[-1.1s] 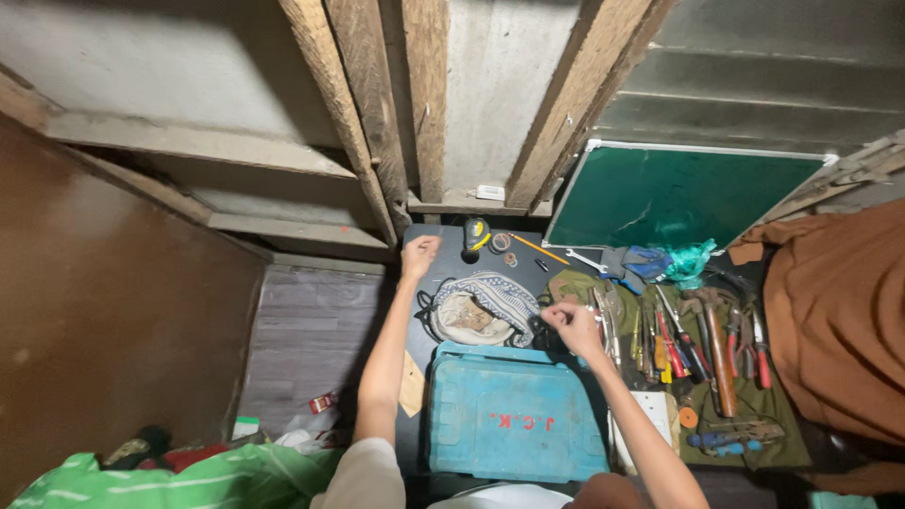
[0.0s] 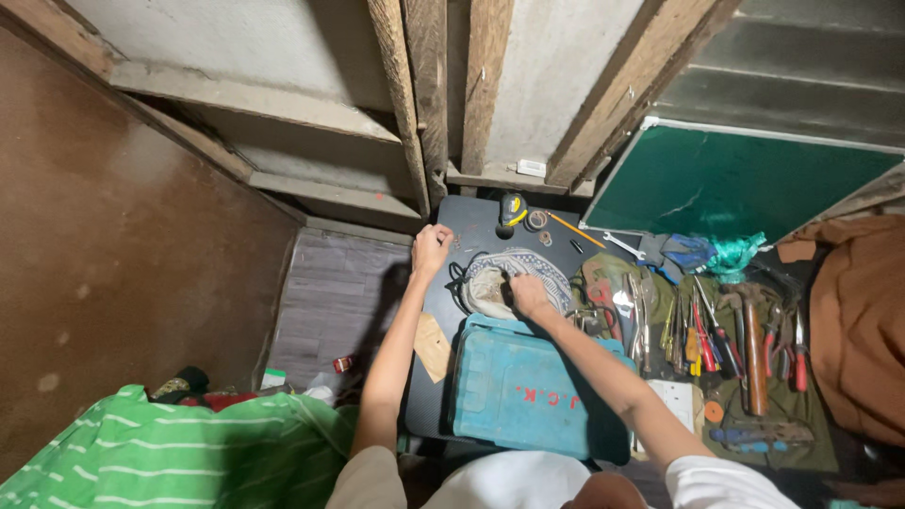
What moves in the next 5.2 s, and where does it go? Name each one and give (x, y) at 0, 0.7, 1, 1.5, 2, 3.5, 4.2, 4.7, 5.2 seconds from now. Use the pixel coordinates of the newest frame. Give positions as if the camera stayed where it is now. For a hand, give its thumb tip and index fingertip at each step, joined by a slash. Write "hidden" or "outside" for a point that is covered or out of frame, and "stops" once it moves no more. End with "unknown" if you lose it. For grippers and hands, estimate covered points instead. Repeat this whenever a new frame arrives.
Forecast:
small metal nail: hidden (569, 300) (578, 288) (524, 258) (451, 247) hidden hidden hidden hidden
small metal nail: hidden hidden hidden hidden hidden (585, 281) (515, 236) (452, 247) hidden
left hand: (450, 237)/(448, 235) (469, 231)/(472, 220) (501, 219)/(499, 217) (517, 262)/(518, 258) (452, 247)/(451, 243) (491, 215)/(485, 206) (506, 236)/(505, 222) (458, 244)/(453, 241) (453, 247)/(449, 246)
right hand: (512, 289)/(513, 288) (568, 301)/(575, 300) (578, 289)/(580, 288) (530, 259)/(529, 251) (506, 292)/(514, 288) (585, 286)/(587, 284) (523, 243)/(525, 238) (522, 292)/(526, 289) (516, 290)/(512, 283)

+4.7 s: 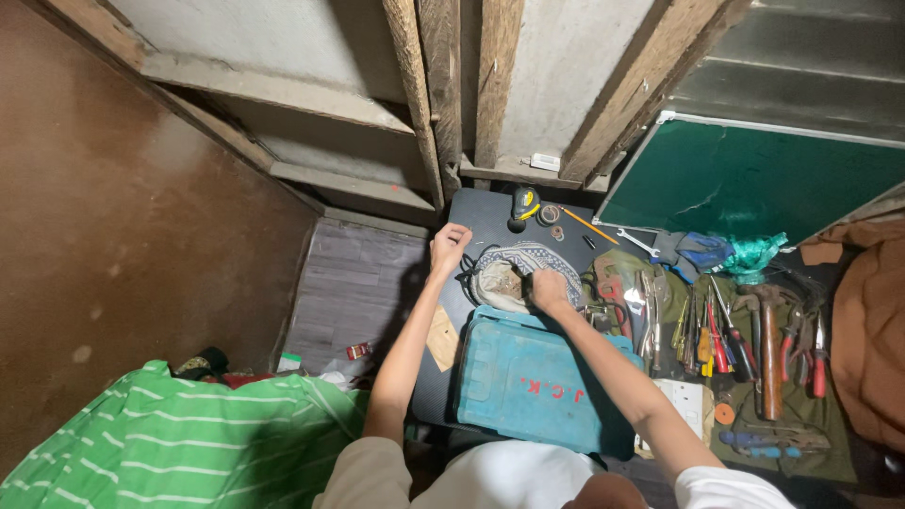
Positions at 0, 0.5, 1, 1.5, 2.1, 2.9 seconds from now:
small metal nail: hidden hidden (538, 279) (581, 237) (541, 229) hidden
left hand: (471, 233)/(466, 231) (465, 237)/(462, 236) (478, 236)/(482, 234) (520, 220)/(525, 213) (523, 234)/(519, 214) (460, 244)/(458, 240)
right hand: (533, 284)/(537, 282) (527, 282)/(523, 275) (539, 282)/(542, 280) (582, 244)/(584, 239) (545, 233)/(543, 231) (521, 279)/(523, 279)

